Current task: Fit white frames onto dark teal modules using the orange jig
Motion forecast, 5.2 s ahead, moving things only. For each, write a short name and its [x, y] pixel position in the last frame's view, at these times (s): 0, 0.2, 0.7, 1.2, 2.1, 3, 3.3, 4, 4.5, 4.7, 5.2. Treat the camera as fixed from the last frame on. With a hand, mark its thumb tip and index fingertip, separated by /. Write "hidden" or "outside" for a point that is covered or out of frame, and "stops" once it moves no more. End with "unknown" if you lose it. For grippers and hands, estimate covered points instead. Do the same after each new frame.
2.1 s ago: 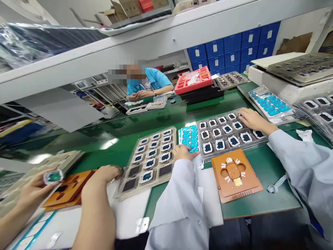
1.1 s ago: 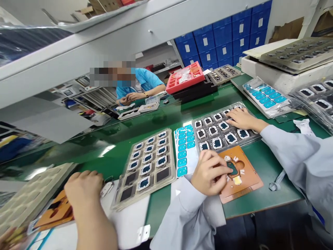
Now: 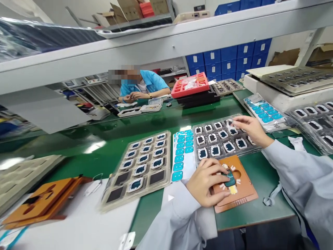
white plastic frame: [231, 124] [236, 160] [234, 170] [235, 166] [228, 175] [228, 176] [232, 176] [237, 172] [237, 173] [237, 173] [239, 168]
dark teal module: [229, 179] [229, 177] [229, 177] [229, 175] [226, 175] [228, 176] [231, 176] [236, 172] [236, 172] [236, 172] [239, 168]
left hand: [231, 194]/[231, 181] [229, 193]/[232, 182] [230, 191]/[232, 181] [228, 182]/[229, 173] [234, 191]/[224, 168] [233, 191]/[225, 170] [240, 200]/[236, 164] [189, 153]/[185, 146] [191, 150]/[186, 150] [191, 151]/[185, 150] [192, 147]/[192, 144]
right hand: [233, 121]/[230, 121] [236, 153]/[236, 154] [240, 176]/[247, 179] [241, 177]/[234, 165] [235, 185]/[230, 177] [235, 183]/[234, 178] [234, 185]/[234, 168] [239, 183]/[236, 163] [239, 185]/[236, 165] [240, 185]/[236, 164] [241, 178]/[237, 160]

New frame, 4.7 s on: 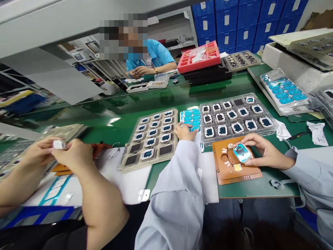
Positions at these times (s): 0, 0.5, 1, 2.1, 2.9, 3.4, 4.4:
white plastic frame: [243, 153] [246, 148] [249, 139] [251, 137] [238, 103] stops
white plastic frame: [227, 105] [227, 105] [227, 105] [227, 105] [227, 105] [226, 105] [242, 139]
dark teal module: [242, 152] [246, 148] [249, 138] [251, 136] hidden hidden [239, 101]
left hand: [197, 130]/[191, 128] [198, 124]/[198, 122] [228, 156]/[238, 157] [234, 166]/[236, 162] [234, 173]/[236, 162] [233, 168]/[235, 162] [237, 174]/[237, 161]
right hand: [244, 165]/[242, 145] [247, 158]/[244, 140] [253, 145]/[248, 131] [254, 144]/[249, 130] [240, 104]/[235, 99] [229, 107]/[228, 108] [248, 150]/[245, 149]

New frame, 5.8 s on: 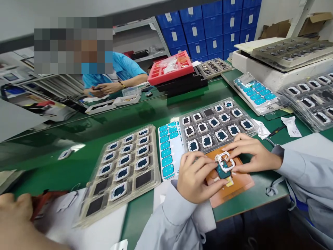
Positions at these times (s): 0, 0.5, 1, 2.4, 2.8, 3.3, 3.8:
white plastic frame: [225, 162] [222, 167] [224, 169] [177, 137] [158, 138] [160, 136] [170, 138]
dark teal module: [223, 171] [222, 168] [224, 169] [178, 136] [158, 137] [161, 136] [170, 138]
left hand: [228, 180]/[219, 166] [228, 179]/[217, 161] [228, 179]/[220, 160] [182, 140]/[181, 136] [161, 139]/[158, 137] [164, 138]/[160, 133] [178, 143]/[170, 136]
right hand: [231, 169]/[229, 160] [228, 179]/[227, 169] [228, 176]/[226, 165] [233, 158]/[226, 148] [234, 159]/[228, 150] [234, 159]/[228, 152] [233, 159]/[227, 154]

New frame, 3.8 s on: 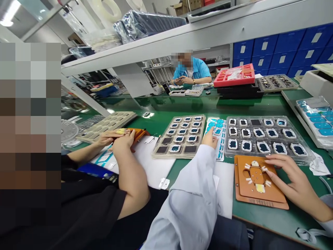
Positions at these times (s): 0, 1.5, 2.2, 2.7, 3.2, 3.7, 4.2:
white plastic frame: [216, 130] [219, 113] stops
dark teal module: [216, 130] [219, 113] stops
left hand: [219, 136]/[215, 128] [208, 153]/[203, 145] [207, 155]/[203, 150] [207, 154]/[201, 151] [207, 152]/[201, 150] [208, 152]/[200, 151] [205, 154]/[205, 154]

